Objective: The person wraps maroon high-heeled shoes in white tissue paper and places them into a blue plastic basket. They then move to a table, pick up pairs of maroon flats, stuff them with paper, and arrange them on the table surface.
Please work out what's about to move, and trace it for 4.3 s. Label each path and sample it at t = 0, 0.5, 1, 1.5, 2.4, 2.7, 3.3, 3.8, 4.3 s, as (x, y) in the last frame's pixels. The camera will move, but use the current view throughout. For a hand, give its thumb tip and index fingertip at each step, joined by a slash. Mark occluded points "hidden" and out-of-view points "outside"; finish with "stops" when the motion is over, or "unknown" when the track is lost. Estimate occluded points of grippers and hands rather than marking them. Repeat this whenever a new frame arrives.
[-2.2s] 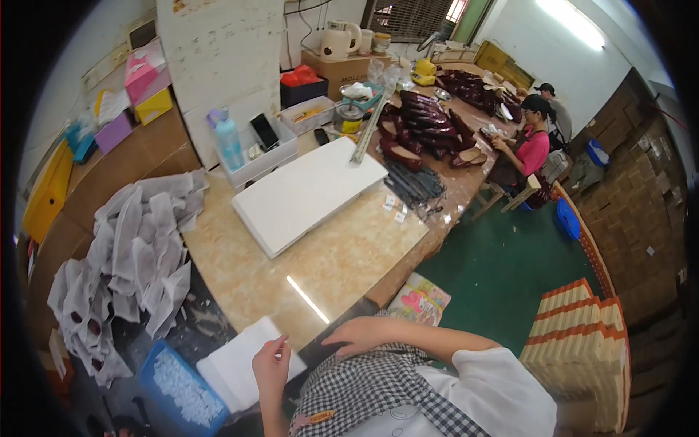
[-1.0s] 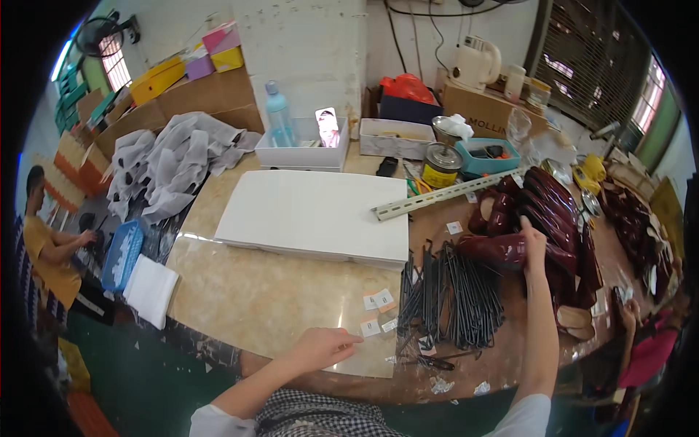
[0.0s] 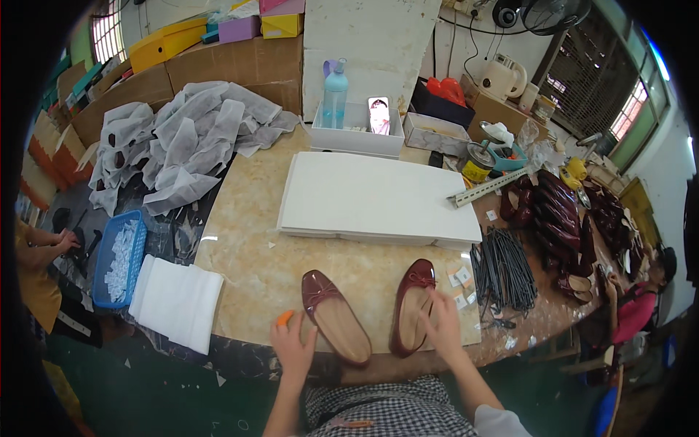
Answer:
maroon flat shoe with bow: (336, 317) (342, 321) (357, 311) (392, 288) stops
maroon flat shoe with bow: (412, 308) (389, 300) (389, 300) (389, 300) (389, 300) (389, 300) (389, 300) (389, 300) hidden
maroon flat shoe with bow: (512, 201) (512, 201) (511, 194) (506, 220) (448, 288) (448, 288) (431, 298) (426, 292) (431, 292)
white tissue paper: hidden hidden hidden hidden (420, 210) (443, 363) (418, 295) (421, 288) hidden
left hand: (317, 329)/(300, 311) (320, 331)/(307, 309) (326, 336)/(316, 310) (400, 369)/(391, 358) (424, 253)/(414, 246) (438, 340)/(439, 330) (432, 365)/(426, 357) (438, 322)/(432, 309) (436, 300)/(434, 293)
right hand: (423, 314)/(432, 292) (406, 315)/(407, 291) (499, 213)/(504, 200) (512, 249)/(509, 246) (468, 289)/(467, 270) (432, 341)/(426, 312) (432, 300)/(426, 283) (432, 285)/(439, 265) (455, 294)/(450, 278)

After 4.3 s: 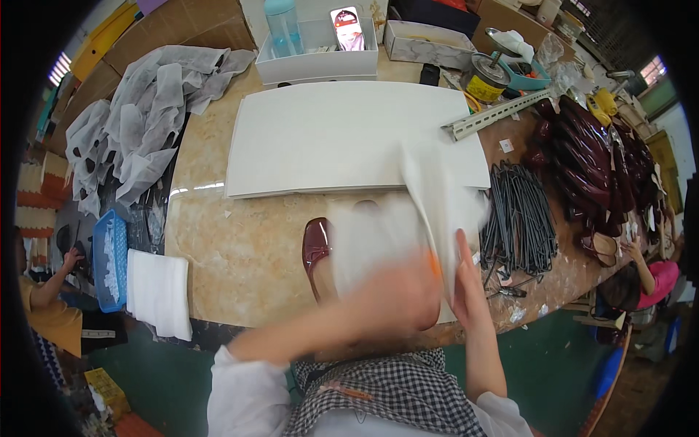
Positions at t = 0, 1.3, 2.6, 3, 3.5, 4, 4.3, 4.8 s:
maroon flat shoe with bow: (319, 260) (319, 260) (319, 260) (324, 274) (329, 273) (328, 240) (318, 239) (320, 240)
white tissue paper: (410, 229) (369, 244) hidden (369, 238) stops
white tissue paper: hidden hidden (357, 269) (318, 260) (323, 259) (325, 220) (313, 218) (316, 223)
black plastic shoe stick: hidden hidden hidden hidden hidden (385, 245) (357, 267) (346, 252)
left hand: (419, 279)/(417, 268) (401, 328)/(384, 326) (362, 321)/(353, 315) (367, 329)/(358, 327) (314, 297)/(303, 271) (310, 263)/(329, 250) (288, 261)/(312, 242) (286, 267)/(311, 244)
right hand: (449, 264)/(447, 236) (376, 234)/(382, 204) (350, 284)/(346, 269) (325, 265)/(323, 236) (510, 228)/(518, 225) (402, 293)/(403, 262) (389, 309)/(382, 281) (371, 296)/(365, 269)

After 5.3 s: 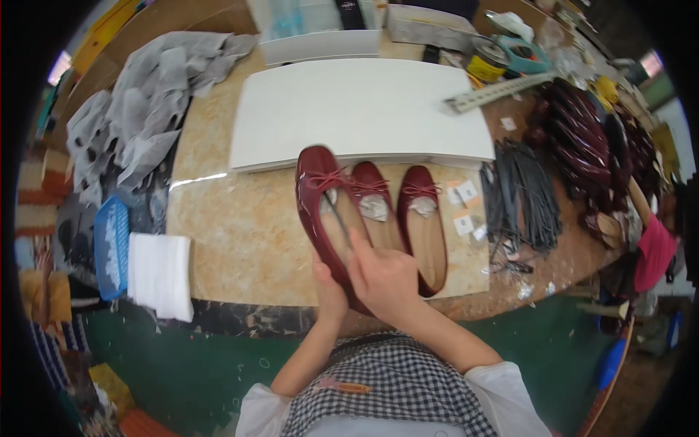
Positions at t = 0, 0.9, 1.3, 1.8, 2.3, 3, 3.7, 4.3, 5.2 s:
maroon flat shoe with bow: (331, 222) (286, 245) (286, 245) (286, 245) (286, 245) (286, 245) (286, 245) (258, 204) (159, 188)
maroon flat shoe with bow: (377, 213) (363, 228) (348, 218) (344, 217) (344, 245) (322, 248) (322, 248) (287, 211) (178, 159)
maroon flat shoe with bow: (423, 231) (423, 231) (423, 231) (423, 231) (423, 231) (381, 225) (373, 223) (314, 222) (202, 157)
white tissue paper: (423, 205) (423, 205) (423, 205) (423, 205) (423, 205) (387, 194) hidden hidden hidden
white tissue paper: (374, 206) (364, 205) (346, 196) (342, 202) (362, 219) hidden hidden hidden hidden
white tissue paper: (329, 201) hidden hidden (290, 221) (290, 221) (290, 221) (290, 221) hidden hidden
black plastic shoe stick: (340, 222) (280, 251) (280, 251) (280, 251) (280, 251) (280, 251) (280, 251) hidden hidden
black plastic shoe stick: hidden hidden (509, 185) (364, 215) (355, 250) (323, 251) (323, 251) hidden hidden
black plastic shoe stick: hidden hidden hidden hidden hidden (418, 234) (378, 225) hidden hidden
left hand: (308, 259)/(330, 236) (328, 240)/(366, 240) (312, 233)/(338, 222) (325, 240)/(335, 221) (334, 255)/(322, 232) (364, 245)/(366, 219) (368, 256)/(351, 226) (273, 249)/(268, 236) (417, 225)/(425, 198)
right hand: (352, 255)/(353, 229) (501, 206)/(507, 211) (506, 205)/(509, 199) (385, 245)/(381, 226) (466, 220)/(466, 209) (431, 260)/(429, 225) (387, 259)/(388, 234) (441, 256)/(439, 237) (562, 195)/(583, 168)

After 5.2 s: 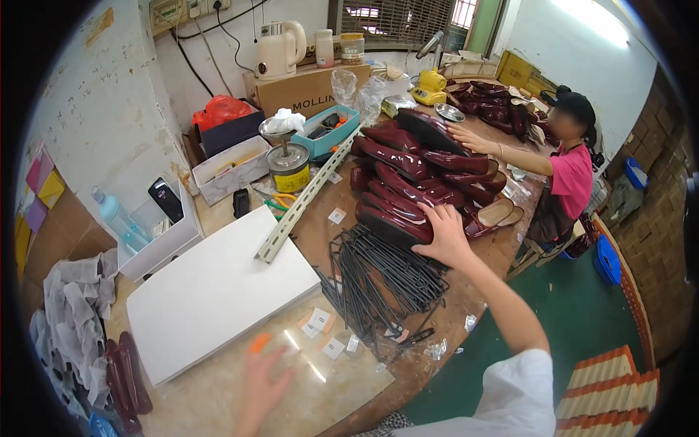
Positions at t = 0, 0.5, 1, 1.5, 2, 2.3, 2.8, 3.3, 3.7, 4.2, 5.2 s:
maroon flat shoe with bow: (391, 227) (270, 351) (236, 421) stops
maroon flat shoe with bow: (395, 212) (279, 334) (252, 398) stops
maroon flat shoe with bow: (402, 199) (303, 315) (267, 378) (275, 386) (275, 386) (275, 386) (282, 381) (250, 397) stops
white tissue paper: hidden hidden (187, 319) (197, 300) (300, 428) (319, 369) (295, 362) (278, 358) stops
white tissue paper: hidden hidden hidden hidden hidden (213, 295) (213, 295) (204, 295) (194, 308) (266, 414) (257, 373)
left hand: (291, 374)/(283, 351) (309, 381)/(298, 354) (232, 428)/(211, 420) (202, 304)/(191, 290) (286, 419)/(279, 407) (320, 397)/(319, 390) (359, 407)/(347, 413) (201, 307)/(191, 290) (221, 324)/(212, 317) (251, 406)/(234, 384) (297, 385)/(281, 382)
right hand: (418, 246)/(423, 204) (330, 383)/(327, 345) (301, 400)/(293, 388) (328, 405)/(312, 381) (314, 406)/(302, 375) (330, 383)/(311, 361) (297, 357)/(287, 332) (322, 375)/(308, 350) (307, 383)/(303, 343) (287, 413)/(258, 384) (268, 365)/(259, 349)

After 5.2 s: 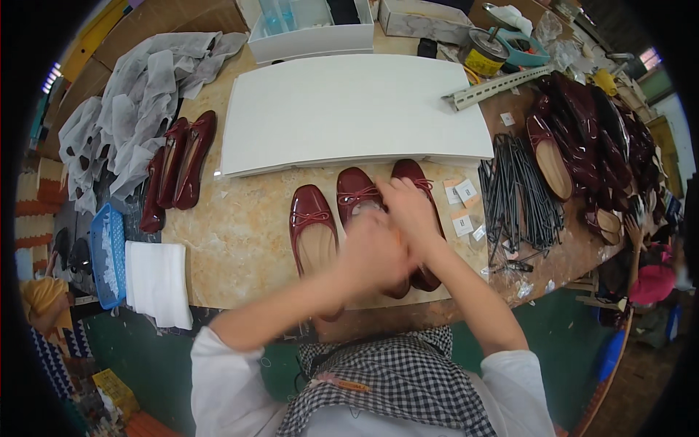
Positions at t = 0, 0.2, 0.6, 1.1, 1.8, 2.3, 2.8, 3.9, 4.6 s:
maroon flat shoe with bow: (315, 246) (315, 246) (315, 246) (315, 246) (315, 240) (309, 249) (313, 208) (251, 247) (251, 247)
maroon flat shoe with bow: (362, 210) (362, 210) (362, 210) (362, 210) (362, 210) (362, 210) (362, 210) (371, 229) (330, 214)
white tissue paper: (368, 210) (370, 215) (370, 215) (370, 215) (370, 215) (370, 215) (370, 215) (370, 215) (330, 196)
white tissue paper: (355, 111) (347, 104) (402, 235) (344, 224) (300, 221) (296, 221) (309, 178) hidden hidden
black plastic shoe stick: hidden hidden hidden hidden hidden (520, 194) (346, 218) (244, 253) (244, 253)
black plastic shoe stick: hidden hidden hidden hidden hidden hidden hidden (510, 181) (351, 217)
left hand: (405, 244)/(388, 231) (349, 116)/(337, 86) (423, 276)/(427, 265) (319, 265)/(318, 243) (362, 303)/(355, 299) (286, 264)/(287, 240) (300, 232)/(311, 213) (350, 249)/(340, 220) (317, 239)/(324, 219)
right hand: (385, 207)/(387, 186) (417, 239)/(418, 209) (435, 239)/(428, 216) (353, 237)/(345, 208) (309, 215)/(303, 185) (512, 205)/(518, 211) (379, 262)/(371, 239) (505, 192)/(512, 196) (383, 261)/(376, 237)

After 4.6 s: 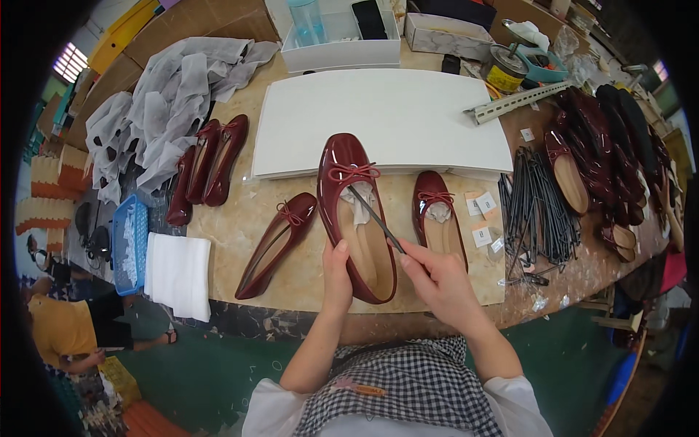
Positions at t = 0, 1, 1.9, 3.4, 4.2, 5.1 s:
maroon flat shoe with bow: (356, 219) (325, 242) stops
maroon flat shoe with bow: (439, 226) (408, 246) (375, 228) hidden hidden (231, 169)
maroon flat shoe with bow: (567, 172) (567, 172) (567, 172) (503, 207) (406, 187) (361, 252)
maroon flat shoe with bow: (620, 237) (620, 237) (620, 237) (620, 237) (620, 261) (410, 246)
maroon flat shoe with bow: (619, 250) (619, 250) (619, 250) (619, 250) (606, 278) (461, 274)
white tissue paper: (438, 212) (412, 223) (376, 202) hidden hidden hidden
white tissue paper: (357, 201) (332, 220) (332, 220) hidden hidden hidden
black plastic shoe stick: (377, 220) (322, 247) (322, 247) hidden hidden hidden
black plastic shoe stick: hidden (520, 203) (388, 220) hidden hidden (231, 174)
left hand: (343, 241)/(350, 224) (396, 253)/(405, 244) (373, 252)/(379, 240) (507, 206)/(499, 198) (369, 205)/(368, 202) (345, 256)/(320, 229)
right hand: (405, 261)/(399, 239) (517, 222)/(521, 218) (396, 255)/(399, 232) (590, 235)/(603, 220) (605, 234)/(603, 238) (450, 244)/(442, 227)

